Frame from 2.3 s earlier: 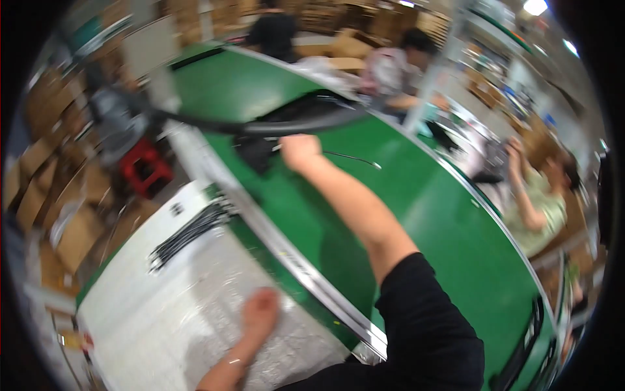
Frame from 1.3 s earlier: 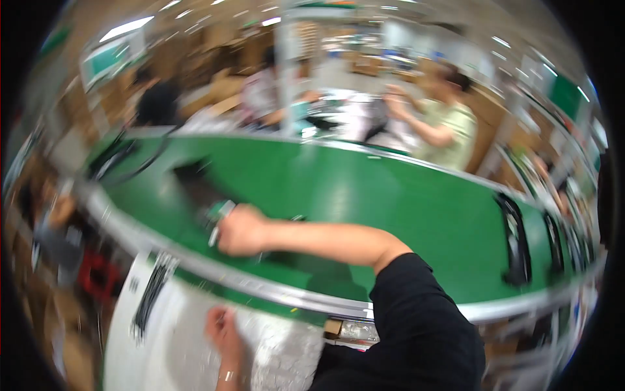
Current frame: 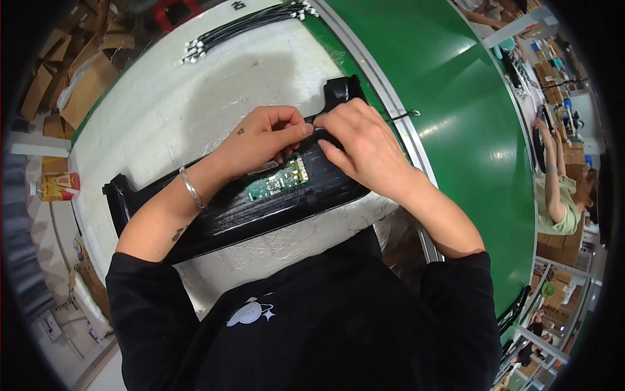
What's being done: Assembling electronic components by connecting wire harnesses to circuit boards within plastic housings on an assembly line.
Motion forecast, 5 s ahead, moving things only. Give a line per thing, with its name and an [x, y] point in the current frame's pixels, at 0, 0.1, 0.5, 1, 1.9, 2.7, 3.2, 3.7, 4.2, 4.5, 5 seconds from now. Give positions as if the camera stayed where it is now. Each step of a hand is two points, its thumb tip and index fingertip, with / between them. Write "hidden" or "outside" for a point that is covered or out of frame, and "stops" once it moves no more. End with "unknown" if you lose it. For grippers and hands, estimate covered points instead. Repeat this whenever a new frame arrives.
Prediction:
black plastic housing with circuit board: [244, 195] [244, 195] [244, 195] [246, 186] [249, 185] [443, 41] [449, 58] stops
black cable with white connectors: [371, 125] [368, 132] [373, 143] [380, 141] [505, 116] stops
black cable with white connectors: hidden hidden hidden hidden hidden hidden hidden [258, 15] [313, 90] [309, 96] [297, 95]
left hand: [311, 131]/[302, 144] [305, 145]/[295, 158] [295, 164]/[284, 160] [278, 198]/[284, 144] [273, 197]/[275, 147] [279, 104]/[285, 68] [282, 200]/[295, 143] [274, 162]/[277, 109] [241, 77]/[242, 79] [234, 84]/[235, 84] [224, 81]/[228, 80]
right hand: [331, 139]/[329, 124] [323, 150]/[322, 139] [326, 171]/[325, 168] [329, 172]/[335, 169] [298, 222]/[299, 204] [420, 26]/[430, 14] [226, 47]/[217, 39] [226, 18]/[221, 16] [257, 87]/[253, 84] [250, 95]/[246, 91] [238, 96]/[240, 94]

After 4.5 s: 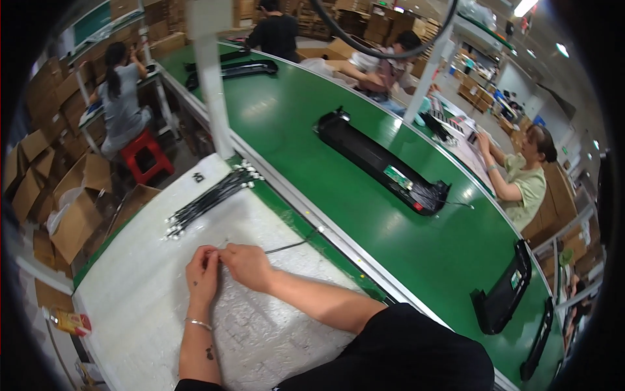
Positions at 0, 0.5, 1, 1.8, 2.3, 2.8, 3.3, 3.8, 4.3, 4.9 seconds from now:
black cable with white connectors: [275, 250] [266, 249] [257, 254] stops
left hand: [214, 252]/[215, 251] [206, 250]/[208, 248] [189, 250]/[194, 252] [201, 252]/[203, 262] [202, 252]/[203, 265] [198, 250]/[200, 265] [198, 249]/[196, 267] [194, 248]/[195, 265] [197, 248]/[198, 262] [200, 252]/[198, 262]
right hand: [229, 260]/[225, 257] [220, 262]/[221, 260] stops

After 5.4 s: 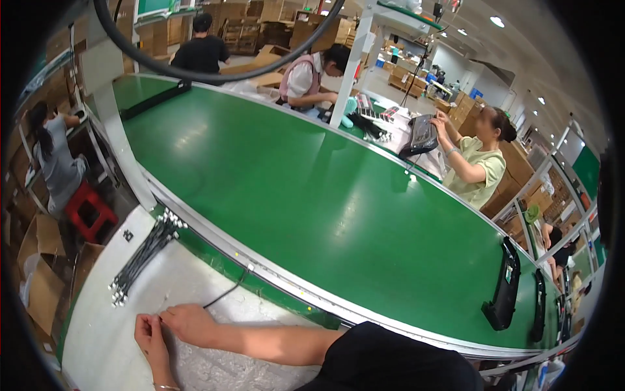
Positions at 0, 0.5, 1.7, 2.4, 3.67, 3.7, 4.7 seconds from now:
black cable with white connectors: [211, 303] [203, 306] [201, 305] [197, 308] [202, 170] [206, 170] [263, 268]
black plastic housing with circuit board: hidden hidden hidden hidden [202, 142] [204, 141] [229, 371]
left hand: [151, 319]/[151, 326] [150, 319]/[150, 327] [146, 318]/[149, 327] [148, 318]/[150, 325] [163, 317]/[162, 326] [164, 318]/[163, 326] outside
right hand: [166, 327]/[167, 325] [167, 327]/[167, 324] [163, 327]/[164, 324] [165, 327]/[165, 324] [160, 178]/[166, 169] [164, 177]/[171, 169] [238, 321]/[241, 313]

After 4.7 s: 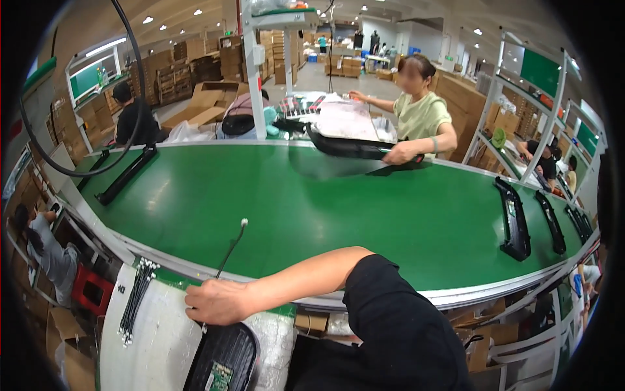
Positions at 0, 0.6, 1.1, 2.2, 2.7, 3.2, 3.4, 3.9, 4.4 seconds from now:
black cable with white connectors: [218, 274] [236, 314] [228, 311] [240, 322] [236, 328] [291, 228] [299, 190] stops
black plastic housing with circuit board: [221, 369] [219, 381] [219, 381] outside outside [214, 264] [247, 210] [338, 114] [338, 114]
left hand: outside [211, 356]/[213, 358] [213, 351]/[217, 353] [242, 390]/[216, 369] outside/[214, 370] unknown
right hand: [207, 320]/[207, 313] [219, 355]/[216, 349] [222, 356]/[223, 349] [246, 364]/[244, 363] outside/[242, 386] [263, 279]/[265, 272] [277, 228]/[278, 221] [209, 259]/[195, 249] [139, 332]/[140, 330]

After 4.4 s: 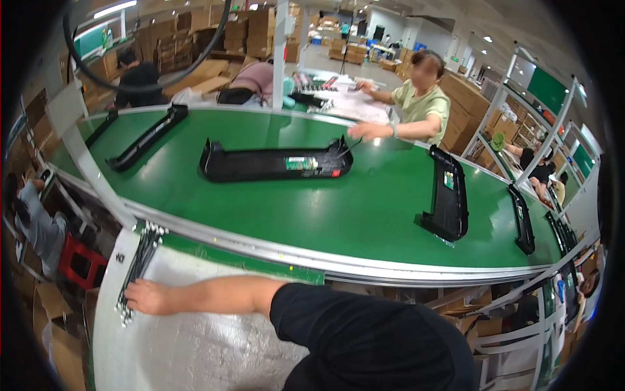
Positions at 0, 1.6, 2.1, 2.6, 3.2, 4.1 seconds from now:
black cable with white connectors: hidden [198, 260] [189, 317] [181, 344] [187, 260] [196, 244]
left hand: outside [119, 264]/[130, 273] [76, 306]/[78, 300] unknown
right hand: [141, 309]/[142, 306] [145, 271]/[147, 271] [147, 365]/[153, 348] [154, 386]/[144, 357] [148, 264]/[135, 240] [159, 259]/[154, 249]

